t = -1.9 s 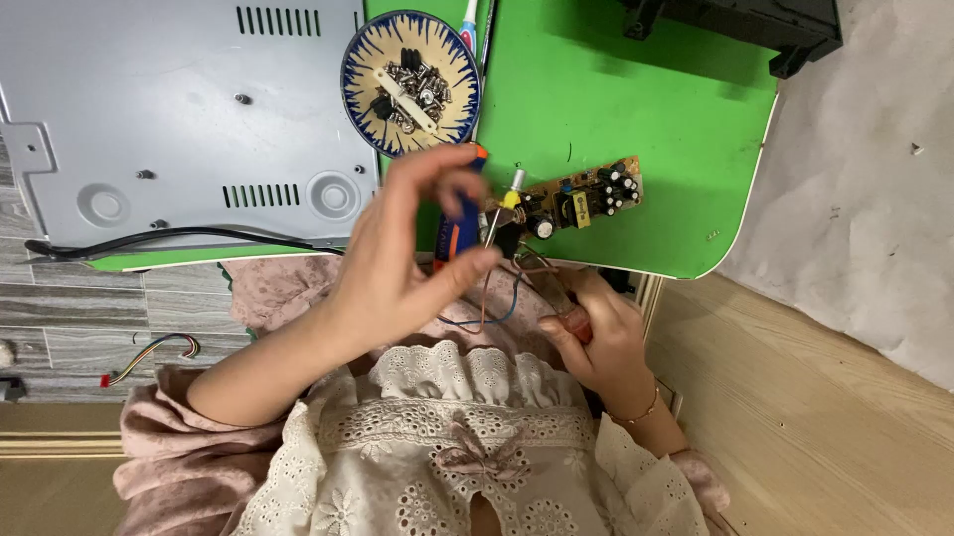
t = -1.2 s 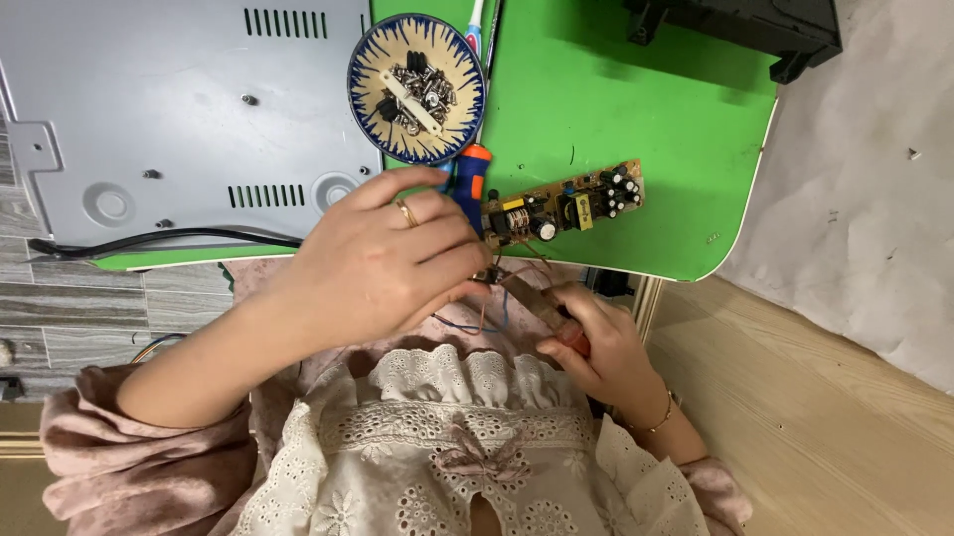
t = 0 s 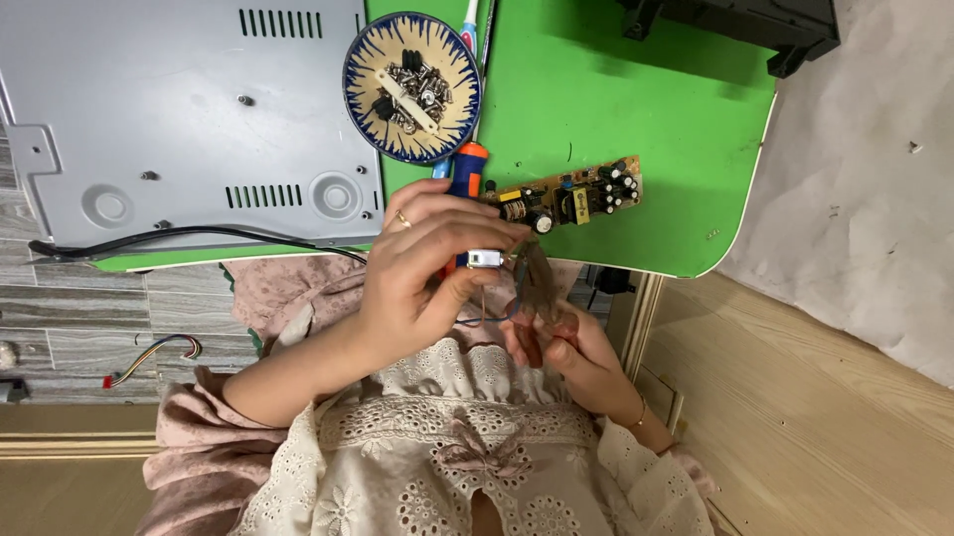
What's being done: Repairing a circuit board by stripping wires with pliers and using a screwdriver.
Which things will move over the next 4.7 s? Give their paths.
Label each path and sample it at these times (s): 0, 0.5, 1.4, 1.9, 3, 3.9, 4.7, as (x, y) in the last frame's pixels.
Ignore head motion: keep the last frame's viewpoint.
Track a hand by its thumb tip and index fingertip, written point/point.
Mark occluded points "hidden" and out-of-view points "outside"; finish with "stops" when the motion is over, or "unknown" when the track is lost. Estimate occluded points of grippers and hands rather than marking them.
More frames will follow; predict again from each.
rusty pliers with red handles: (538, 302) (551, 297) (781, 237) (603, 295) (511, 314) (537, 290) (545, 305)
black and yellow push switch with wires: (483, 259) (486, 281) (426, 331) (431, 225) (413, 235) (451, 270) (413, 237)
left hand: (505, 281)/(508, 252) (504, 286)/(502, 267) (452, 335)/(448, 321) (437, 235)/(446, 226) (428, 241)/(440, 233) (460, 277)/(476, 270) (416, 237)/(436, 229)
right hand: (546, 343)/(510, 324) (552, 335)/(519, 318) (785, 258)/(731, 240) (626, 317)/(554, 305) (507, 356)/(486, 330) (536, 326)/(524, 288) (554, 341)/(514, 313)

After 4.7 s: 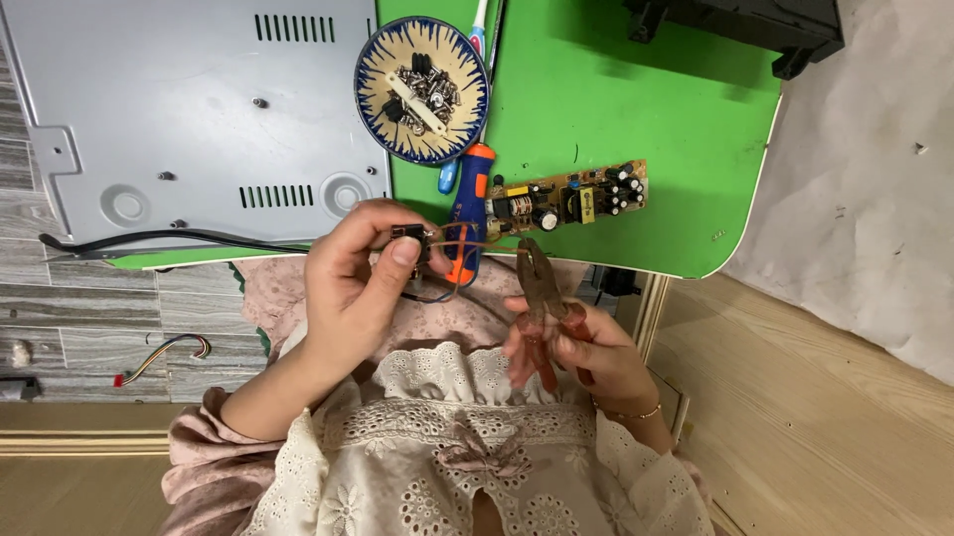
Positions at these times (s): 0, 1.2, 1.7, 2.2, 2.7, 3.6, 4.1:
rusty pliers with red handles: (546, 307) (524, 345) (512, 331) (515, 306) (524, 306) (509, 336) (525, 379)
black and yellow push switch with wires: (413, 240) (410, 242) (426, 255) (438, 262) (461, 271) (448, 291) (476, 314)
left hand: (416, 240)/(436, 232) (415, 241)/(436, 234) (429, 259)/(446, 249) (455, 270)/(456, 247) (464, 274)/(468, 249) (455, 306)/(470, 279) (481, 349)/(499, 318)
right hand: (555, 343)/(515, 315) (530, 372)/(510, 393) (515, 361)/(501, 367) (516, 335)/(518, 302) (527, 324)/(529, 278) (512, 356)/(511, 396) (524, 341)/(542, 431)

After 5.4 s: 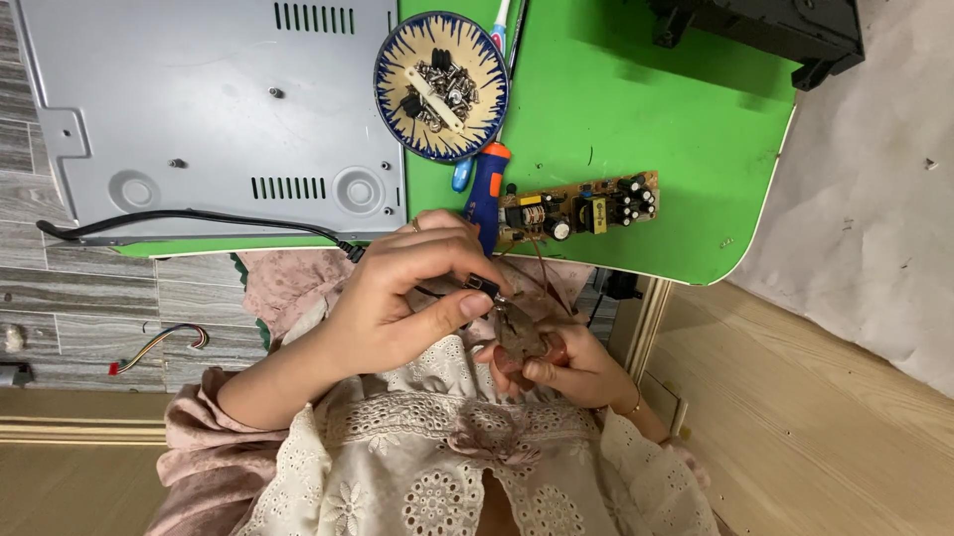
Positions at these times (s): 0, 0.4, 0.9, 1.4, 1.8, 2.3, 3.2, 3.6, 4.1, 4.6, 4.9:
rusty pliers with red handles: (522, 342) (532, 335) (523, 340) (531, 357) (531, 362) (535, 373) (750, 297) (585, 303) (522, 330) (515, 331) (526, 332)
black and yellow push switch with wires: (483, 286) (482, 290) (468, 313) (491, 317) (493, 321) (494, 325) (424, 295) (454, 288) (459, 277) (459, 285) (460, 277)
left hand: (490, 305)/(498, 293) (485, 301)/(499, 261) (479, 287)/(497, 268) (493, 286)/(514, 283) (480, 293)/(499, 285) (489, 308)/(508, 300) (415, 293)/(411, 278) (454, 286)/(464, 259) stops
right hand: (518, 373)/(487, 357) (524, 359)/(516, 343) (519, 371)/(499, 357) (548, 381)/(523, 409) (554, 376)/(526, 421) (542, 401)/(526, 426) (757, 347)/(740, 371) (580, 328)/(546, 325) (517, 366)/(504, 372) (527, 380)/(497, 349) (538, 368)/(496, 348)

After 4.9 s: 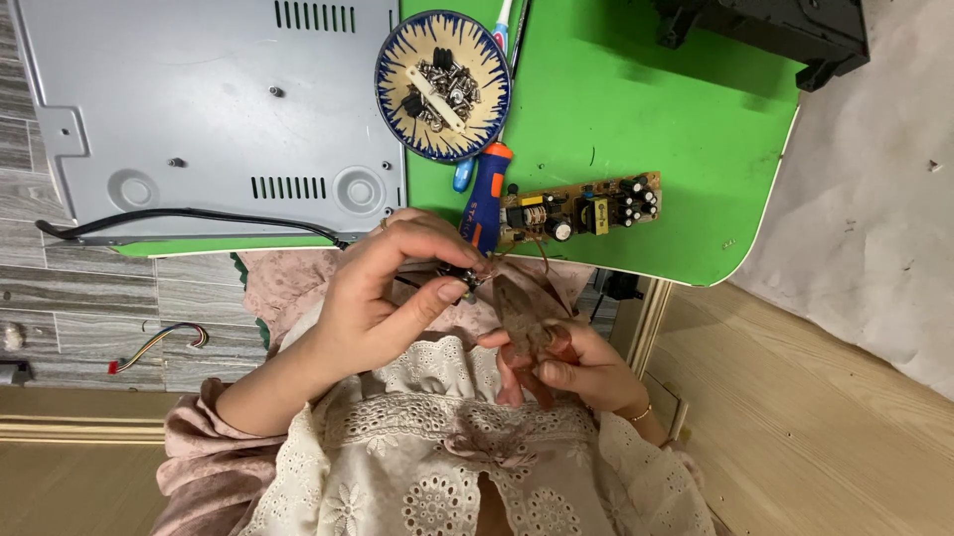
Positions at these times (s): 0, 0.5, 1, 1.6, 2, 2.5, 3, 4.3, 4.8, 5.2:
rusty pliers with red handles: (526, 332) (528, 331) (526, 331) (584, 314) (526, 353) (514, 341) (522, 341) (609, 292) (537, 323) (510, 330)
black and yellow push switch with wires: (461, 277) (460, 287) (468, 277) (460, 266) (452, 269) (460, 271) (462, 284) (421, 252) (447, 252) (441, 269)
left hand: (460, 282)/(468, 258) (471, 283)/(484, 269) (468, 283)/(481, 256) (468, 269)/(472, 219) (471, 285)/(472, 219) (470, 287)/(466, 246) (477, 303)/(481, 268) (421, 260)/(421, 208) (436, 261)/(439, 211) (433, 264)/(434, 209)
right hand: (539, 368)/(496, 347) (539, 372)/(493, 343) (543, 368)/(487, 337) (593, 343)/(553, 341) (547, 392)/(487, 365) (521, 381)/(493, 359) (530, 377)/(497, 346) (604, 325)/(566, 319) (542, 363)/(498, 350) (514, 367)/(478, 334)

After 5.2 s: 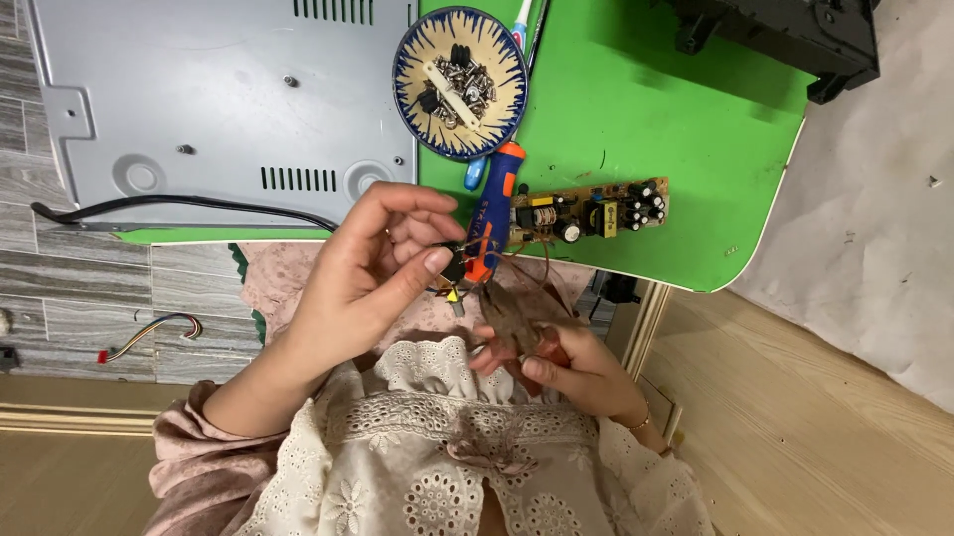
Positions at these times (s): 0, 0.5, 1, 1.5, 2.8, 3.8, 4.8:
rusty pliers with red handles: (516, 331) (520, 317) (527, 325) (528, 330) (531, 333) (542, 337) (541, 326)
black and yellow push switch with wires: (452, 268) (462, 276) hidden hidden hidden (443, 290) (470, 279)
left hand: (444, 262)/(447, 207) (460, 280)/(460, 230) (463, 284)/(492, 269) (467, 279)/(506, 265) (473, 286)/(484, 274) (473, 318)/(496, 297) (467, 291)/(492, 239)
right hand: (519, 368)/(483, 334) (516, 353)/(497, 336) (528, 355)/(530, 304) (535, 362)/(528, 320) (546, 368)/(544, 359) (550, 376)/(541, 326) (552, 359)/(547, 317)

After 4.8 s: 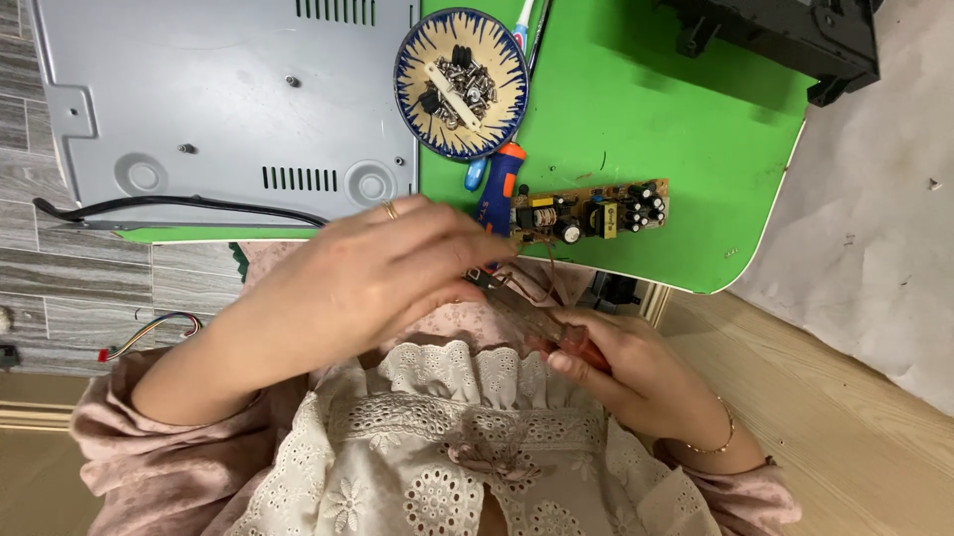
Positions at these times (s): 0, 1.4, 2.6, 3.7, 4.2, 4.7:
rusty pliers with red handles: (544, 326) (525, 334) (542, 329) (546, 339) (560, 335) (554, 327)
black and yellow push switch with wires: (475, 277) (479, 277) (513, 258) (492, 315) (510, 305) (507, 297)
left hand: (472, 289)/(498, 237) (471, 273)/(478, 262) (473, 268)/(484, 288) (493, 326)/(511, 293) (495, 331)/(523, 290) (494, 325)/(504, 259)
right hand: (555, 359)/(550, 318) (530, 369)/(513, 357) (548, 359)/(507, 358) (537, 353)/(538, 307) (557, 339)/(559, 291) (574, 324)/(564, 282)

